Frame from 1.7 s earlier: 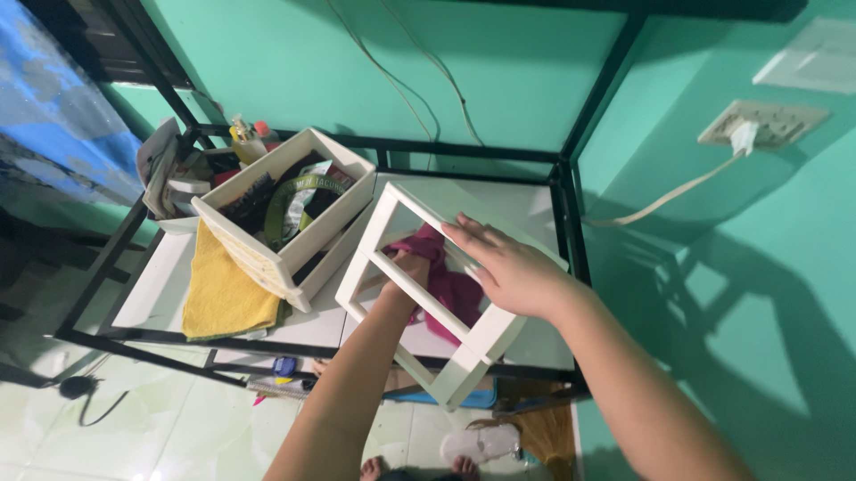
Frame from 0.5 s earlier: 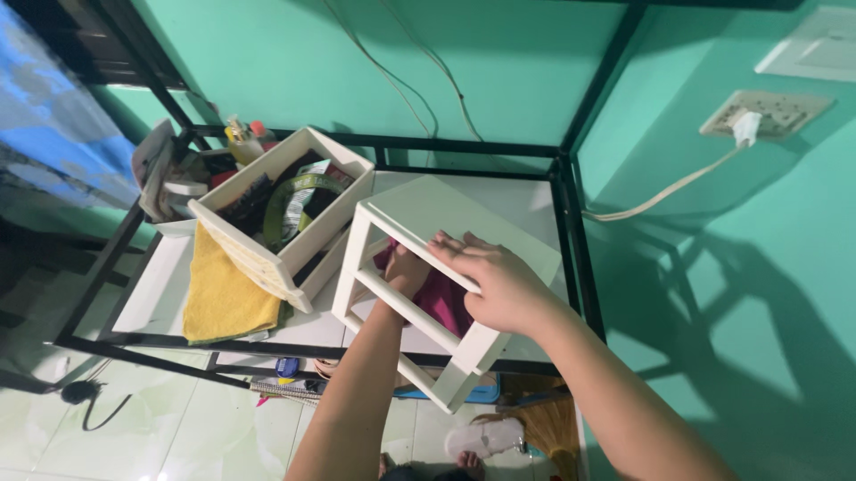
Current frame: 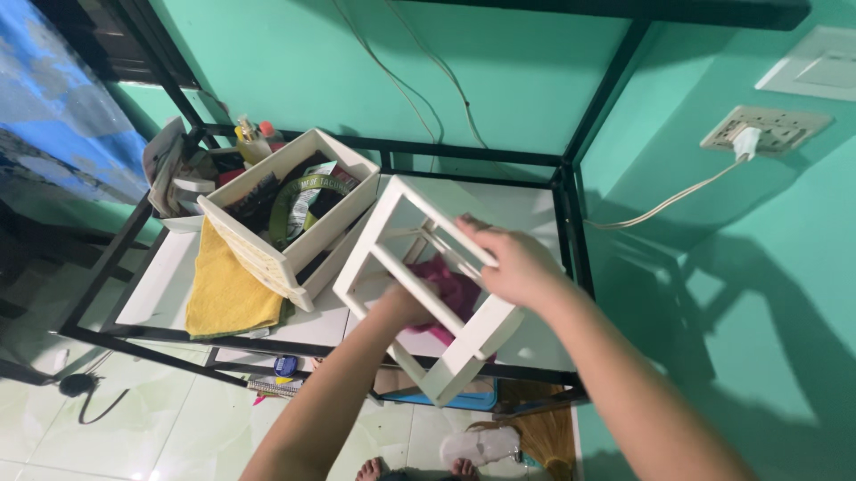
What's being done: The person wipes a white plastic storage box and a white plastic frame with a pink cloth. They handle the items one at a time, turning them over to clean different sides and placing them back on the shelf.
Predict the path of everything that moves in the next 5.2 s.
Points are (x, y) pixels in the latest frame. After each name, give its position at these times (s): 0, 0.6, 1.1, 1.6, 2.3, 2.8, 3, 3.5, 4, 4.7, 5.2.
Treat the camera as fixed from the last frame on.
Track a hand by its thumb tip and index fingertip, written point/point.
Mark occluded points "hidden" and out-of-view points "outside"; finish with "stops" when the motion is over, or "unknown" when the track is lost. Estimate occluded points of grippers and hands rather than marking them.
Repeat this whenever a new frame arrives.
white plastic drawer frame: (439, 285) (436, 288) (426, 293) (422, 299) (433, 297) (430, 281) (434, 288) (437, 256) (471, 253) (468, 252) (461, 246)
pink cloth: (447, 294) (444, 296) (443, 296) (442, 303) (443, 302) (441, 296) (442, 301) (448, 258) (458, 272) (440, 284) (448, 305)
left hand: (442, 307)/(435, 299) (434, 259)/(427, 227) (433, 258)/(434, 236) (430, 264)/(436, 226) (428, 256)/(437, 233) (441, 266)/(454, 244) (437, 250)/(429, 235) (450, 245)/(452, 217) (496, 285)/(508, 275) (420, 253)/(406, 239) (456, 273)/(454, 254)
right hand: (490, 269)/(455, 222) (481, 280)/(442, 230) (492, 273)/(452, 224) (494, 276)/(455, 227) (505, 265)/(459, 229) (506, 249)/(463, 216) (513, 254)/(468, 215) (526, 239)/(494, 198) (500, 263)/(466, 222) (486, 286)/(449, 241) (483, 287)/(445, 249)

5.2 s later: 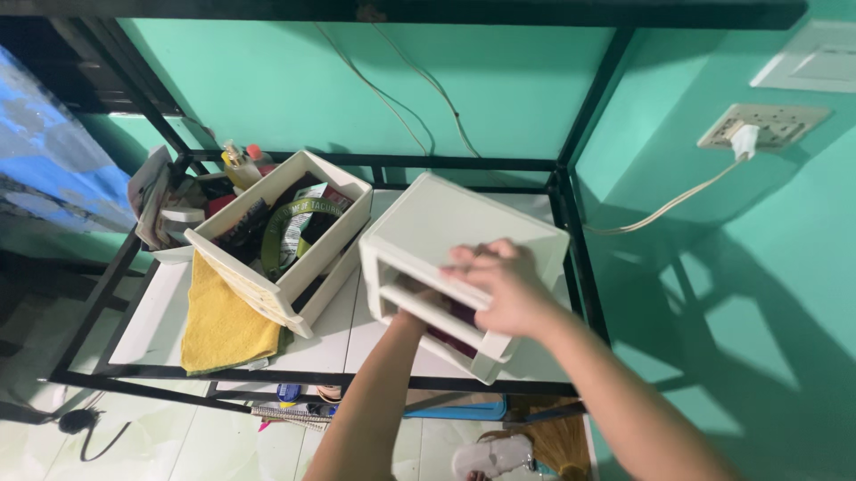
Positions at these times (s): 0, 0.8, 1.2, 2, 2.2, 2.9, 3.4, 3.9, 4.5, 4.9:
white plastic drawer frame: (457, 267) (463, 257) (462, 254) (462, 259) (457, 264) (452, 264) (463, 247) (453, 249) (456, 268) (461, 277)
pink cloth: (448, 321) (457, 310) (461, 318) (449, 346) (450, 355) (435, 323) (431, 300) (423, 300) (421, 295) (428, 310)
left hand: (454, 288)/(451, 268) (444, 279)/(436, 257) (479, 301)/(474, 282) (464, 317)/(468, 309) (473, 308)/(456, 290) (464, 285)/(464, 272) (459, 292)/(452, 274) (495, 290)/(487, 248) (415, 229)/(439, 201) (414, 252)/(433, 225)
right hand: (483, 309)/(441, 272) (502, 268)/(458, 228) (503, 263)/(462, 222) (503, 258)/(468, 214) (496, 258)/(453, 228) (496, 262)/(453, 244) (507, 267)/(465, 248) (496, 268)/(455, 249) (512, 244)/(491, 209) (514, 263)/(490, 238)

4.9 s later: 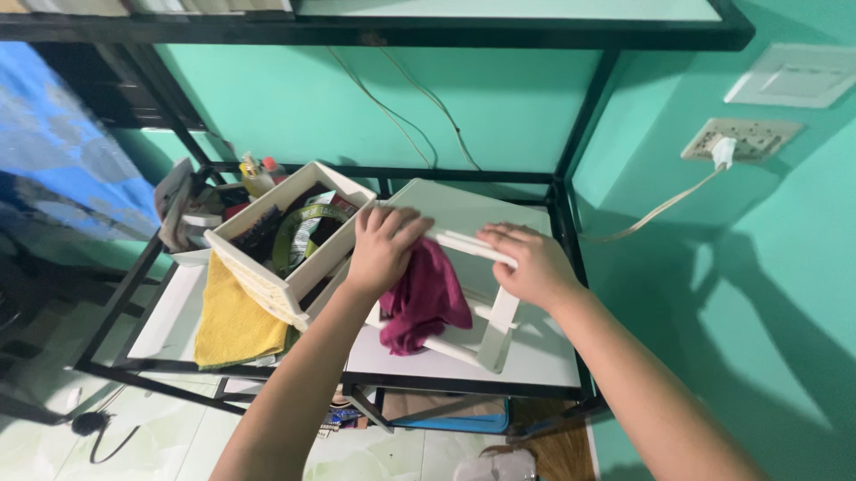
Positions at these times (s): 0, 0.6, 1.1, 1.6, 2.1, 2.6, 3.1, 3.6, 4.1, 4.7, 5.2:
white plastic drawer frame: (452, 267) (460, 264) (459, 262) (449, 262) (441, 263) (449, 292) (463, 293) (469, 279) (456, 270) (457, 279) (459, 290)
pink cloth: (421, 297) (424, 324) (485, 314) (709, 265) (640, 260) (550, 289) (547, 303) (540, 317) (532, 294) (556, 274) (530, 311)
left hand: (410, 243)/(428, 219) (416, 281)/(416, 265) (411, 279)/(383, 247) (412, 279)/(400, 241) (427, 278)/(444, 232) (410, 298)/(432, 257) (428, 306)/(455, 265) (447, 306)/(477, 265) (386, 278)/(402, 239) (369, 284)/(379, 251) (382, 285)/(405, 244)
right hand: (502, 256)/(480, 233) (442, 316)/(438, 267) (539, 247)/(520, 249) outside/(790, 192) (716, 224)/(673, 206) (525, 267)/(521, 262) (508, 303)/(513, 306) (532, 279)/(518, 281) (530, 274)/(520, 273) (562, 258)/(551, 240) (527, 293)/(518, 285)

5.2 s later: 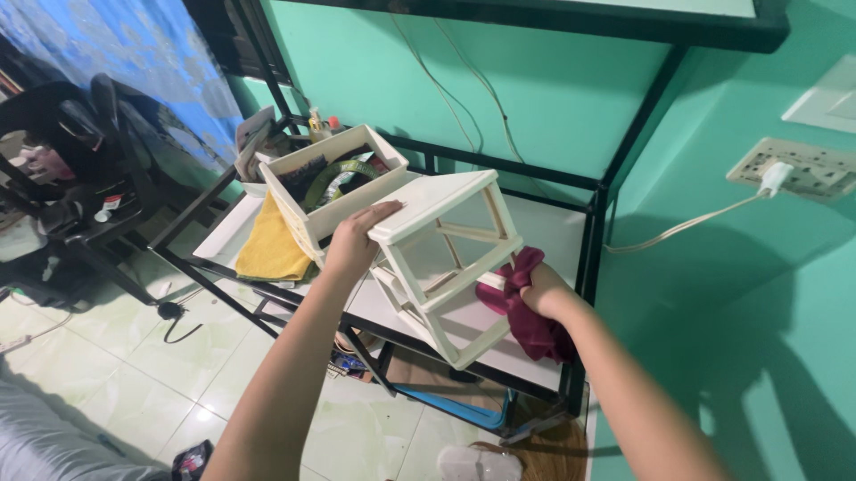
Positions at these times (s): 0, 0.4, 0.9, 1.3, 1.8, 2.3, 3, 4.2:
white plastic drawer frame: (444, 261) (441, 258) (450, 254) (440, 250) (424, 251) (451, 272) (460, 250) (459, 259)
pink cloth: (524, 305) (527, 302) (569, 284) (505, 298) (558, 321) (527, 283) (551, 272) (477, 277)
left hand: (374, 240)/(400, 206) (382, 238)/(405, 207) (374, 235)/(375, 226) (372, 234)/(369, 229) (353, 246)/(356, 243) (387, 277)/(393, 275) (380, 237)/(418, 233) (383, 199)/(432, 220)
right hand: (525, 286)/(519, 277) (522, 288)/(534, 287) (601, 236)/(585, 232) (538, 264)/(519, 254) (619, 283)/(595, 272) (513, 242)/(518, 241) (586, 205)/(570, 211) (421, 291)/(417, 281)

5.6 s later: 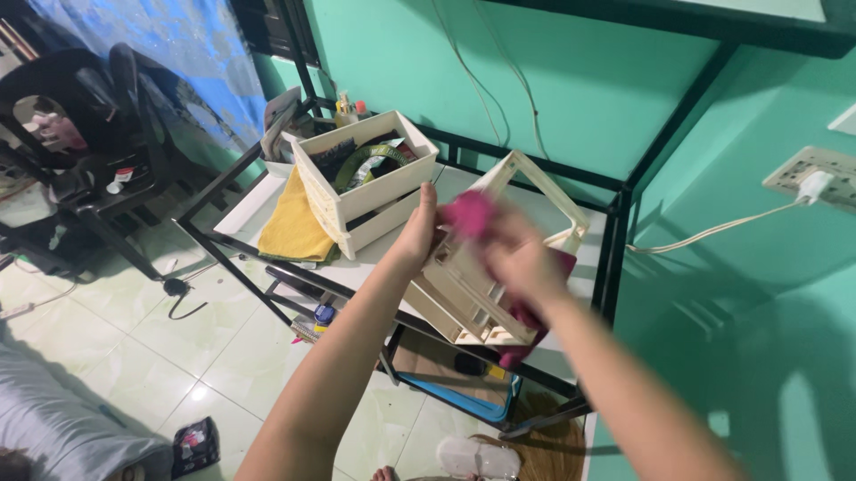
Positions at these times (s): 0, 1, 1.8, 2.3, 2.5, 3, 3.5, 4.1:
white plastic drawer frame: (495, 254) (500, 272) (480, 278) (483, 267) (481, 283) (487, 271) (469, 244) (474, 236)
pink cloth: (506, 261) (524, 308) (551, 230) (540, 242) (532, 246) (536, 233) (599, 227) (548, 215)
left hand: (424, 186)/(471, 210) (432, 200)/(463, 226) (430, 207)/(449, 222) (429, 199)/(446, 227) (438, 206)/(462, 227) (428, 201)/(449, 230) (425, 232)/(427, 210) (413, 255)/(413, 230)
right hand: (482, 242)/(476, 226) (502, 244)/(483, 232) (554, 214)/(558, 206) (458, 259)/(457, 246) (514, 217)/(515, 210) (475, 235)/(477, 232) (678, 155)/(670, 155) (551, 188)/(547, 184)

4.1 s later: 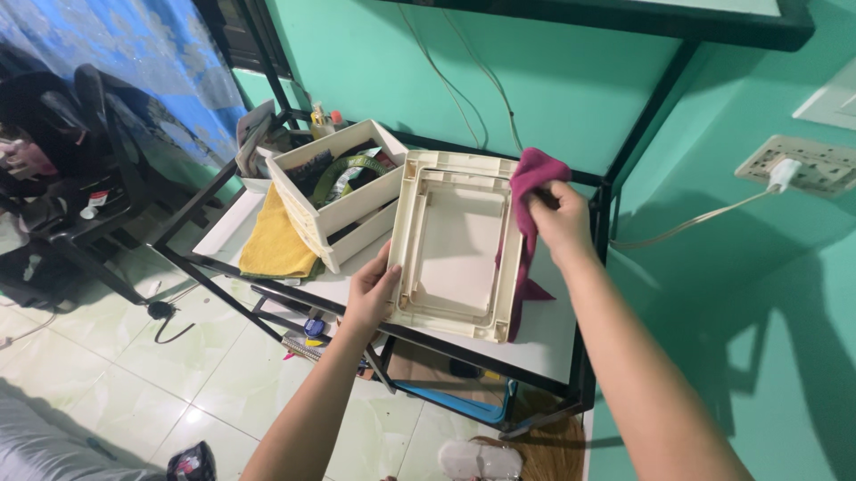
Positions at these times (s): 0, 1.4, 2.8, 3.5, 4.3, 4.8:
white plastic drawer frame: (457, 246) (464, 234) (476, 225) (472, 223) (473, 223) (473, 211)
pink cloth: (530, 220) (527, 247) (534, 304) (561, 291) (537, 306) (569, 301)
left hand: (398, 269)/(395, 243) (411, 267)/(404, 244) (432, 258)/(425, 236) (431, 261)/(422, 239) (430, 262)/(425, 240) (432, 247)/(425, 225)
right hand: (530, 194)/(526, 190) (524, 201)/(533, 199) (536, 290)/(531, 282) (589, 274)/(584, 264) (538, 293)/(533, 270) (606, 281)/(606, 264)

